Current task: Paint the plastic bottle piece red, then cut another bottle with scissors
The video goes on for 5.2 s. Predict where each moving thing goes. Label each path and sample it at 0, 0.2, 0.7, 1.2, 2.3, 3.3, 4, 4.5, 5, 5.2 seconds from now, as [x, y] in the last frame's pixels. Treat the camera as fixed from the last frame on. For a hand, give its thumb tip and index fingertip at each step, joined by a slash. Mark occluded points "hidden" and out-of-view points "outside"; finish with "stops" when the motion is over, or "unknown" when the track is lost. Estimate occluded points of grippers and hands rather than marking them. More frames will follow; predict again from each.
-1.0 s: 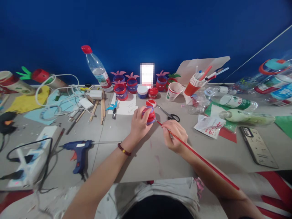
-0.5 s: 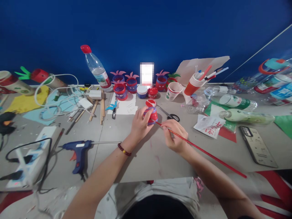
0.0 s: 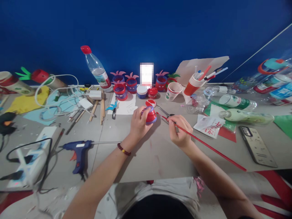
long red paintbrush: [201, 142] [194, 152] [198, 152] [204, 142] [204, 146] [199, 152] [202, 141] [196, 151] [199, 149] [198, 144]
right hand: [171, 122]/[167, 123] [166, 127]/[162, 128] [164, 130]/[159, 131] [173, 121]/[168, 123] [171, 124]/[166, 124] [165, 130]/[159, 131] [172, 122]/[168, 123] [167, 127]/[162, 127] [165, 129]/[159, 131] [166, 127]/[161, 129]

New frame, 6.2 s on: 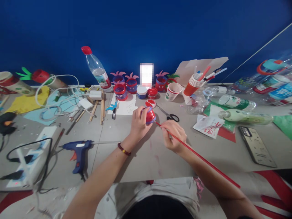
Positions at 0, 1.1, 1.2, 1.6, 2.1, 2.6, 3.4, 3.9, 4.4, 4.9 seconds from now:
long red paintbrush: [197, 155] [203, 142] [202, 144] [196, 157] [198, 150] [204, 141] [201, 154] [205, 141] [205, 142] [200, 156]
right hand: [165, 130]/[160, 129] [171, 122]/[167, 123] [170, 123]/[166, 124] [163, 131]/[158, 131] [165, 129]/[159, 130] [172, 121]/[167, 122] [165, 130]/[160, 130] [169, 124]/[164, 125] [173, 121]/[168, 122] [165, 130]/[159, 130]

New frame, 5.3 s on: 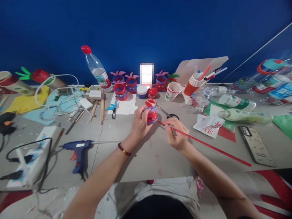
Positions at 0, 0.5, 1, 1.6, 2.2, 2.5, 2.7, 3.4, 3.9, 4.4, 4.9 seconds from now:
long red paintbrush: [203, 143] [204, 142] [198, 156] [204, 147] [197, 154] [197, 158] [193, 154] [199, 143] [195, 156] [197, 153] [203, 141]
right hand: [168, 126]/[163, 127] [172, 122]/[168, 123] [164, 131]/[159, 132] [169, 125]/[164, 126] [165, 129]/[160, 128] [163, 133]/[157, 133] [162, 132]/[155, 132] [170, 123]/[165, 123] [162, 132]/[156, 132] [164, 130]/[158, 130] [172, 121]/[167, 123]

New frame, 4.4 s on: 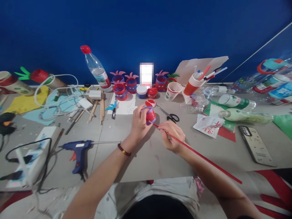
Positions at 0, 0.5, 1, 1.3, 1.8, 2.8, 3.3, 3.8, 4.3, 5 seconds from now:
long red paintbrush: [197, 153] [203, 141] [197, 156] [199, 152] [206, 142] [201, 150] [211, 142] [208, 144] [197, 157] [206, 136]
right hand: [164, 130]/[158, 130] [172, 121]/[167, 122] [165, 129]/[159, 129] [164, 130]/[158, 129] [170, 123]/[165, 123] [166, 129]/[160, 129] [174, 122]/[168, 122] [175, 121]/[170, 121] [164, 130]/[159, 129] [173, 120]/[168, 121]

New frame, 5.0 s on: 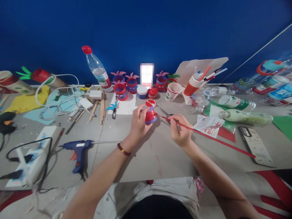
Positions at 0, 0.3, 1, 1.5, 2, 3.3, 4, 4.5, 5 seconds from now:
long red paintbrush: [206, 136] [202, 141] [199, 153] [201, 148] [201, 145] [205, 143] [199, 156] [203, 143] [207, 140]
right hand: [173, 120]/[168, 122] [172, 121]/[168, 122] [164, 131]/[158, 131] [166, 127]/[161, 127] [170, 124]/[165, 123] [171, 123]/[166, 124] [165, 129]/[159, 129] [167, 126]/[162, 126] [174, 120]/[169, 121]

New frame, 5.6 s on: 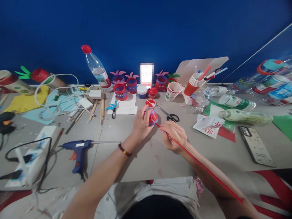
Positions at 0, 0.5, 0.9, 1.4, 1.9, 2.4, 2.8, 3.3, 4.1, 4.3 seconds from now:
long red paintbrush: [199, 162] [204, 150] [209, 146] [203, 147] [201, 154] [209, 141] [201, 151] [197, 154] [202, 150] [199, 158]
right hand: [165, 131]/[158, 131] [166, 128]/[161, 127] [172, 123]/[166, 124] [171, 124]/[166, 123] [164, 130]/[159, 129] [174, 121]/[167, 122] [169, 126]/[164, 125] [163, 131]/[157, 131] [168, 126]/[164, 126] [165, 130]/[160, 129]

